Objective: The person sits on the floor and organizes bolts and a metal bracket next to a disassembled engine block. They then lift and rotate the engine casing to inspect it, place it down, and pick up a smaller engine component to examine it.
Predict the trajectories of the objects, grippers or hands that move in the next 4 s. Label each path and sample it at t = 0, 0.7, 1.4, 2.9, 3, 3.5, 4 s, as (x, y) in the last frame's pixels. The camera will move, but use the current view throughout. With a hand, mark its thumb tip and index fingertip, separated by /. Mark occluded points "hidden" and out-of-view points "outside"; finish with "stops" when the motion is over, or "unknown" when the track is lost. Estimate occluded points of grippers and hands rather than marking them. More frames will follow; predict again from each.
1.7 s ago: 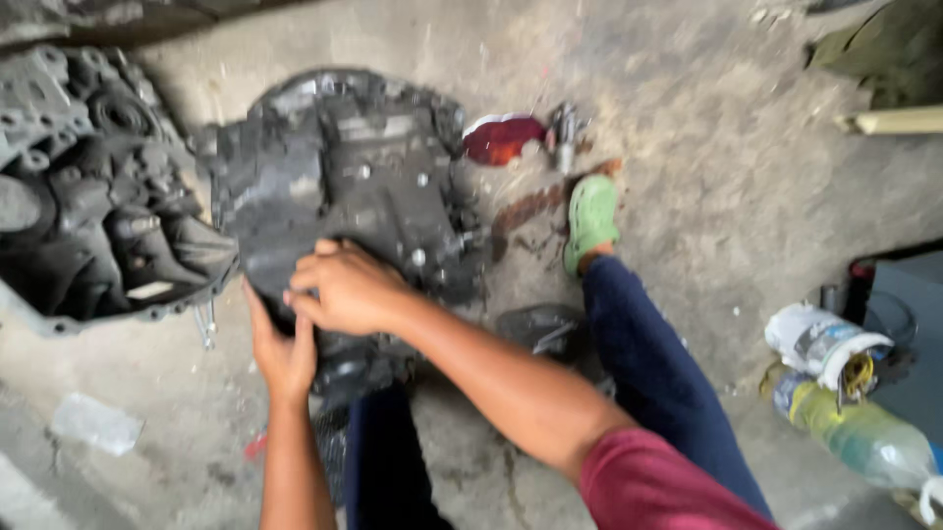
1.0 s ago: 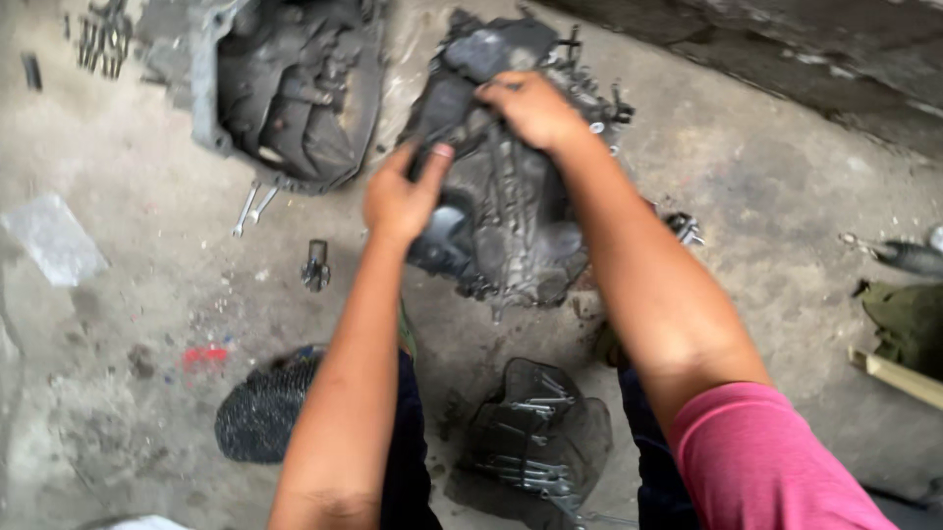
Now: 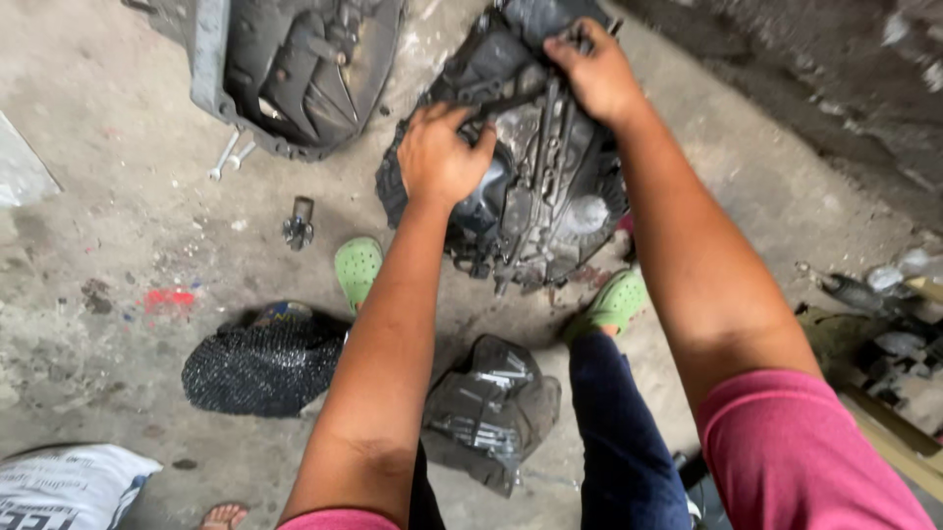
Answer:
dark transmission assembly with black cover: (508, 147) (516, 143) (543, 180) (551, 205) (546, 209) (462, 241) (462, 241)
metal valve block with solenoids: (663, 243) (663, 243) (663, 243) (640, 279) (614, 296) (591, 346) (561, 345)
small cylindrical solenoid part: (299, 224) (299, 224) (299, 224) (299, 224) (299, 224) (310, 210) (317, 215)
left hand: (493, 128)/(475, 111) (493, 183)/(468, 99) (458, 201)/(446, 93) (456, 181)/(455, 91) (458, 178)/(462, 90) (327, 225)/(291, 203) (335, 211)/(329, 204)
right hand: (550, 40)/(564, 43) (692, 504)/(707, 507) (498, 498)/(494, 488) (623, 284)/(631, 290) (602, 306)/(606, 300) (570, 364)/(579, 365) (542, 385)/(566, 374)

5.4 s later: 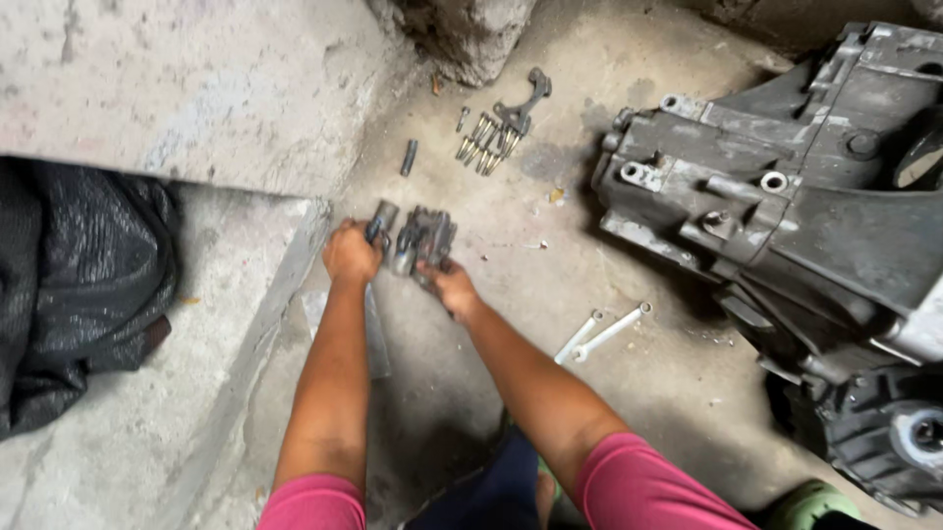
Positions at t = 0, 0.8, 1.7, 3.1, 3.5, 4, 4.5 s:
metal valve block with solenoids: (421, 243) (407, 244) (396, 270) (413, 265) (417, 247) stops
left hand: (385, 232)/(375, 217) (404, 237)/(375, 206) (395, 281)/(402, 253) (487, 252)/(451, 206) outside outside outside
right hand: (402, 245)/(405, 240) (395, 288)/(410, 276) (562, 363)/(561, 358) (712, 452)/(712, 444) (764, 476)/(767, 464) (853, 503)/(837, 490) outside

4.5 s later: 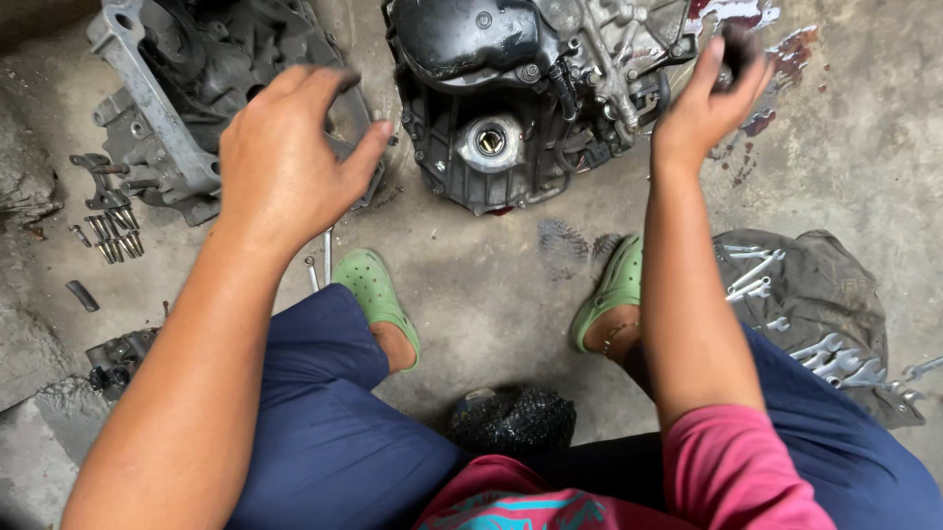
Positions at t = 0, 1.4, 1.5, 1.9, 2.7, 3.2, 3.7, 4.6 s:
dark transmission assembly with black cover: (530, 85) (518, 41) (518, 37) (579, 21) outside (551, 55) (570, 39) (559, 38)
left hand: (386, 131)/(350, 81) (491, 84)/outside (494, 81)/outside (592, 45)/outside (552, 69)/outside (530, 92)/outside (334, 139)/(287, 28) (332, 281)/(307, 277)
right hand: (718, 38)/(730, 31) outside outside unknown

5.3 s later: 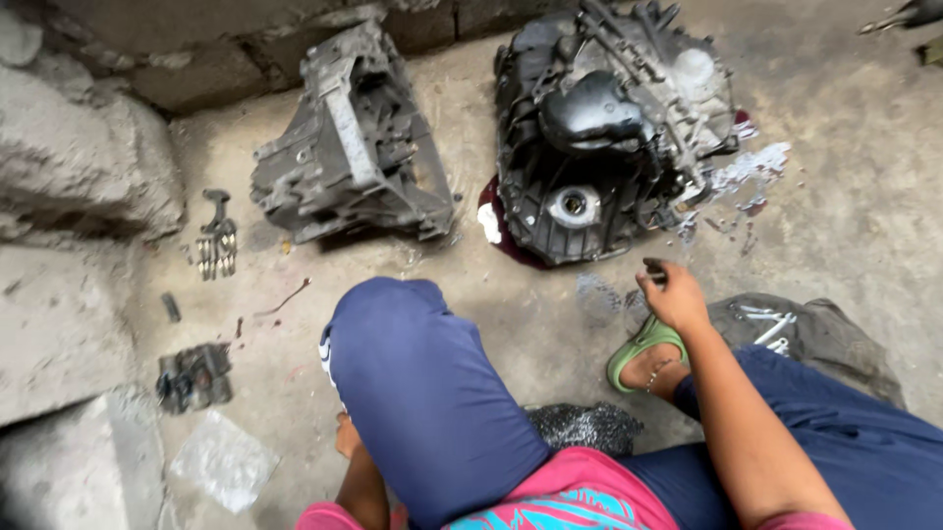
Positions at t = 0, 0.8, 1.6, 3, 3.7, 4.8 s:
gray bell housing casing: (354, 144) (339, 153) (357, 181) (330, 185) (318, 172) (293, 176)
left hand: (376, 397)/(354, 402) (233, 259)/(254, 272) (248, 177)/(274, 184) (260, 153)/(270, 159) (263, 214)/(229, 214) (230, 214)/(212, 203)
right hand: (635, 275)/(644, 260) (379, 206)/(393, 194) (383, 267)/(395, 253) (321, 267)/(329, 220) (347, 188)/(340, 146) (293, 232)/(305, 177)

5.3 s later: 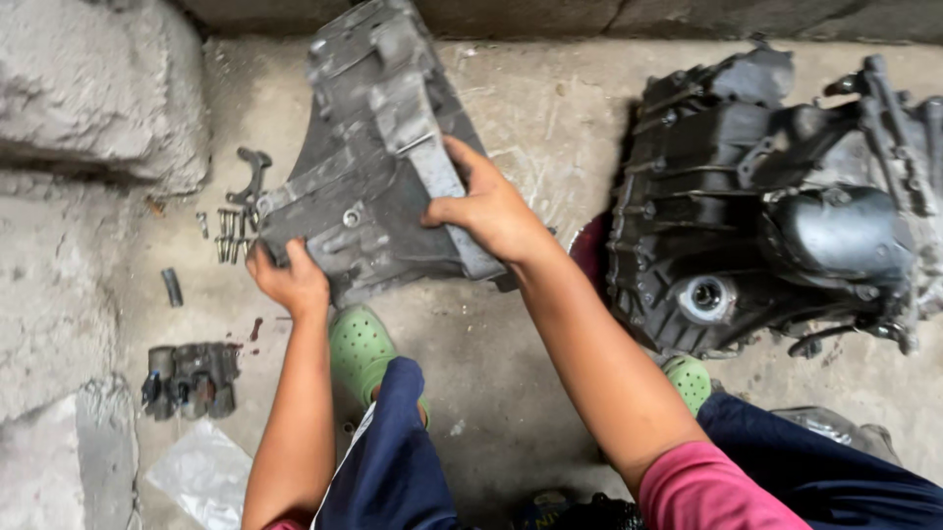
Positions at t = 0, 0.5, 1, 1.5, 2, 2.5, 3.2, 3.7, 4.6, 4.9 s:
gray bell housing casing: (383, 169) (344, 182) (349, 190) (388, 180) (553, 253) stops
larger combination wrench: hidden hidden hidden hidden (372, 453) (376, 424) (346, 406) (255, 351) (925, 261) outside
smaller combination wrench: hidden hidden hidden hidden (371, 500) hidden hidden (343, 409) (749, 332) (697, 365)
left hand: (289, 229)/(259, 226) (249, 180)/(216, 170) (246, 181)/(217, 166) (240, 173)/(215, 165) (325, 425)/(293, 426) (395, 436)/(359, 438) (404, 430)/(386, 445) (313, 373)/(318, 385) (807, 288)/(809, 290) (908, 376)/(896, 385)
right hand: (425, 212)/(418, 138) (373, 222)/(385, 144) (370, 223)/(384, 150) (426, 235)/(432, 157) (832, 458)/(837, 394) outside outside outside (707, 337)/(690, 324) (673, 359)/(661, 357)

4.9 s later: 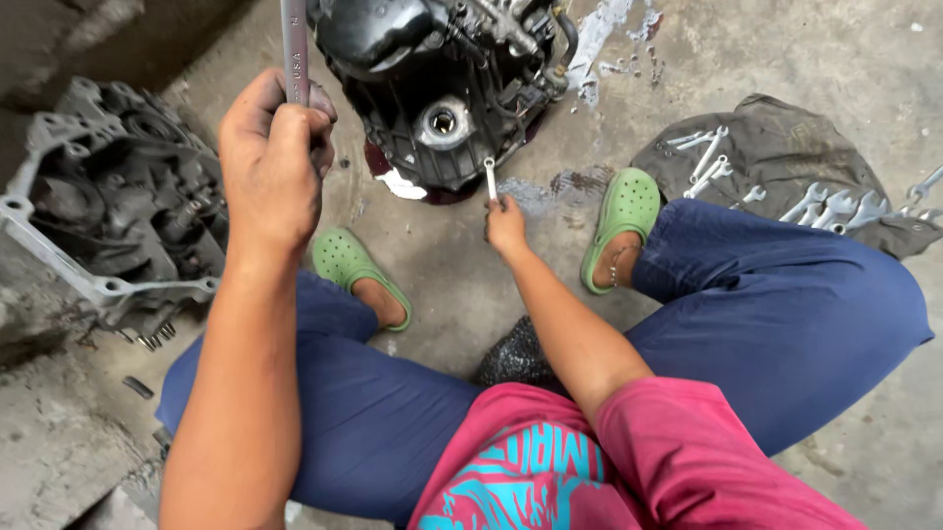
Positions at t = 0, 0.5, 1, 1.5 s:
larger combination wrench: (295, 56) (292, 33) (254, 58) (278, 42)
left hand: (310, 106)/(320, 116) (316, 99)/(336, 106) (291, 122)/(308, 132) (311, 120)/(326, 125)
right hand: (486, 190)/(482, 195) (481, 191)/(474, 201) (498, 185)/(490, 217) (489, 176)/(466, 199)

